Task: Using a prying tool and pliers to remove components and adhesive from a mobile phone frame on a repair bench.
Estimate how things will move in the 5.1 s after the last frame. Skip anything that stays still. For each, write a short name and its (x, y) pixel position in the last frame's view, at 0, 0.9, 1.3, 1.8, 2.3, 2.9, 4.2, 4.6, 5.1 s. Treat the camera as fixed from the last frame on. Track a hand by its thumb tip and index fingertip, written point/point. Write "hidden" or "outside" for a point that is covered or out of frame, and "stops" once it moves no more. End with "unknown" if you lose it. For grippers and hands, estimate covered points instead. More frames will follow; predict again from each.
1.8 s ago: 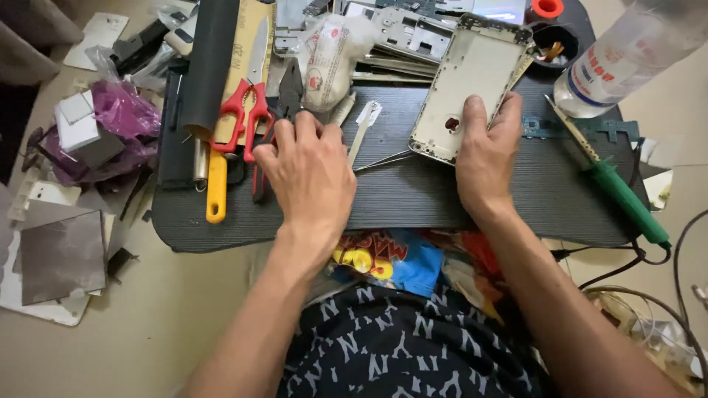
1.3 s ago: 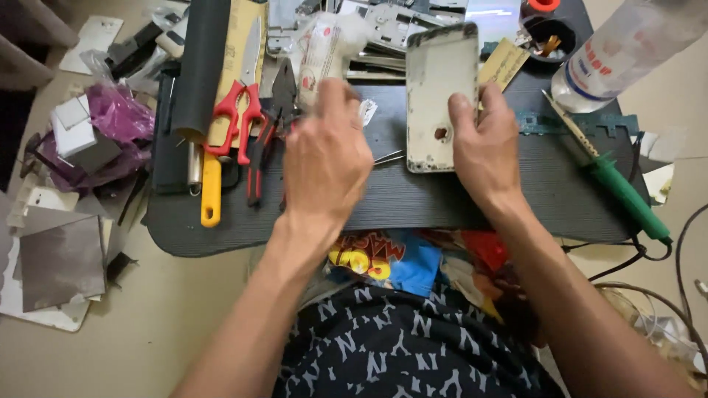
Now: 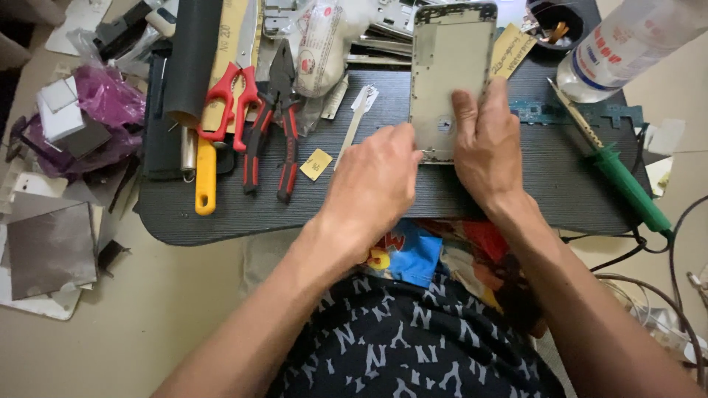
silver phone back frame: (451, 84) (442, 88) (441, 89) (440, 87) (441, 88) (456, 85) (430, 100) (429, 101) (444, 90)
left hand: (415, 152)/(408, 157) (402, 158)/(400, 158) (401, 160)/(401, 161) (400, 158)/(399, 157) (405, 152)/(397, 157) (405, 146)/(398, 157) (407, 130)/(396, 142) (402, 147)/(396, 158) (389, 151)/(392, 157)
right hand: (462, 89)/(462, 98) (451, 91)/(465, 104) (452, 92)/(463, 104) (452, 90)/(461, 104) (454, 91)/(461, 104) (474, 88)/(474, 95) (444, 93)/(463, 108) (445, 93)/(458, 104) (457, 87)/(464, 98)

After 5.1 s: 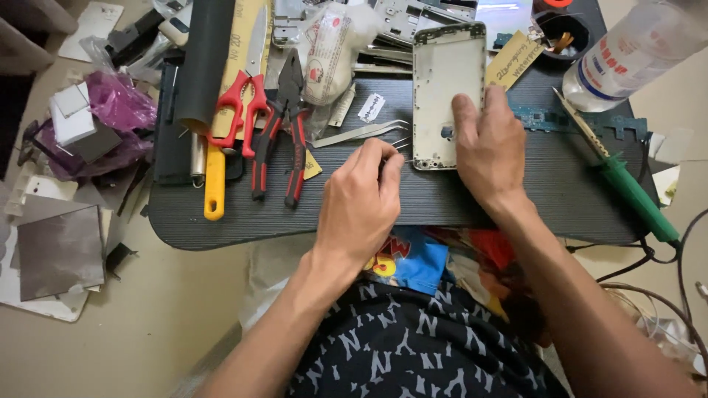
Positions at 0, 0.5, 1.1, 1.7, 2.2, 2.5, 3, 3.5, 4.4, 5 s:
silver phone back frame: (449, 97) (443, 99) (439, 105) (437, 103) (430, 106) stops
left hand: (395, 157)/(398, 163) (399, 154)/(403, 160) (407, 167)/(407, 164) (416, 172)/(419, 170) (411, 166)/(418, 168) (409, 171)/(420, 173) (411, 174)/(422, 177) stops
right hand: (462, 94)/(469, 105) (454, 98)/(467, 104) (452, 99)/(467, 101) (452, 98)/(462, 108) (446, 102)/(457, 111) stops

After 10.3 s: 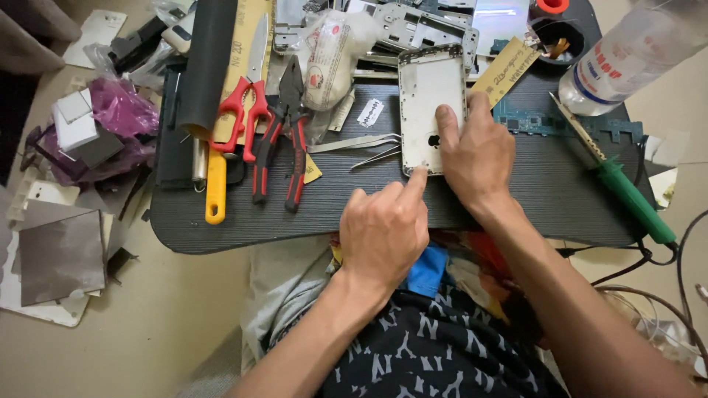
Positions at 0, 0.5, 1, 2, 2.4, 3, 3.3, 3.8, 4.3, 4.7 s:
left hand: (411, 199)/(423, 169) (409, 189)/(425, 162) (409, 190)/(426, 164) (407, 188)/(422, 164) (408, 184)/(422, 159) (405, 186)/(423, 160) (409, 184)/(424, 159) (417, 179)/(425, 164) (415, 174)/(422, 163) (417, 173)/(423, 163)

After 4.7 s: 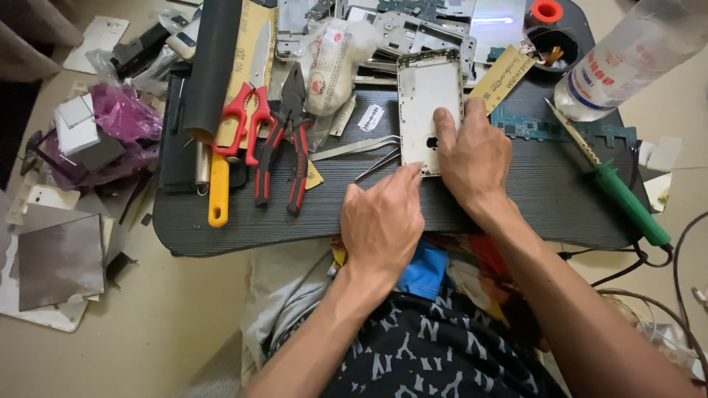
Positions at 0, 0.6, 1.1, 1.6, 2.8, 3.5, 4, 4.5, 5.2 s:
silver phone back frame: (431, 114) (432, 115) (430, 116) (430, 114) (449, 96) (449, 94) (447, 93) (448, 94) (443, 98)
dark thin metal tweezers: (377, 166) (377, 166) (377, 166) hidden hidden hidden hidden hidden (395, 143)
left hand: (413, 175)/(419, 167) (417, 177)/(421, 171) (413, 175)/(417, 171) (410, 159)/(418, 165) (393, 149)/(401, 151) (390, 151)/(395, 160) (391, 155)/(398, 159) (397, 165)/(398, 164) (390, 162)/(394, 161)
right hand: (440, 112)/(460, 112) (443, 111)/(463, 112) (443, 110)/(462, 113) (444, 109)/(460, 113) (449, 105)/(464, 102) (448, 105)/(468, 101) (443, 107)/(462, 103) (454, 106)/(467, 105) (449, 104)/(464, 94)

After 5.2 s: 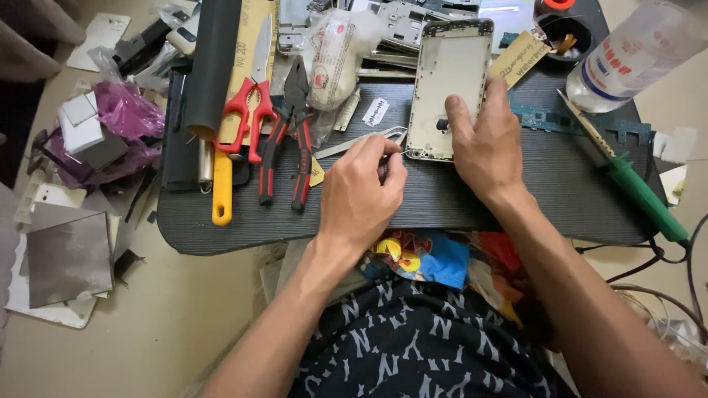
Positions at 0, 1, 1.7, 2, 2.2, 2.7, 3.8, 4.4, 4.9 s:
silver phone back frame: (449, 91) (448, 89) (450, 89) (457, 88) (452, 88) (448, 92) (447, 90) (455, 89) (463, 86)
dark thin metal tweezers: (399, 138) (397, 133) (397, 133) (397, 133) (397, 133) (397, 133) (396, 136) (402, 160) (405, 157)
left hand: (395, 158)/(399, 158) (395, 161)/(399, 164) (398, 158)/(395, 166) (410, 148)/(392, 157) (407, 148)/(399, 149) (394, 148)/(399, 152) (395, 148)/(396, 160) (398, 130)/(389, 159) (399, 136)/(399, 157)
right hand: (455, 97)/(471, 86) (451, 96)/(469, 83) (455, 95)/(471, 85) (459, 97)/(479, 87) (456, 101)/(472, 91) (455, 99)/(471, 89) (450, 97)/(467, 107) (464, 92)/(468, 99) (474, 85)/(468, 93)

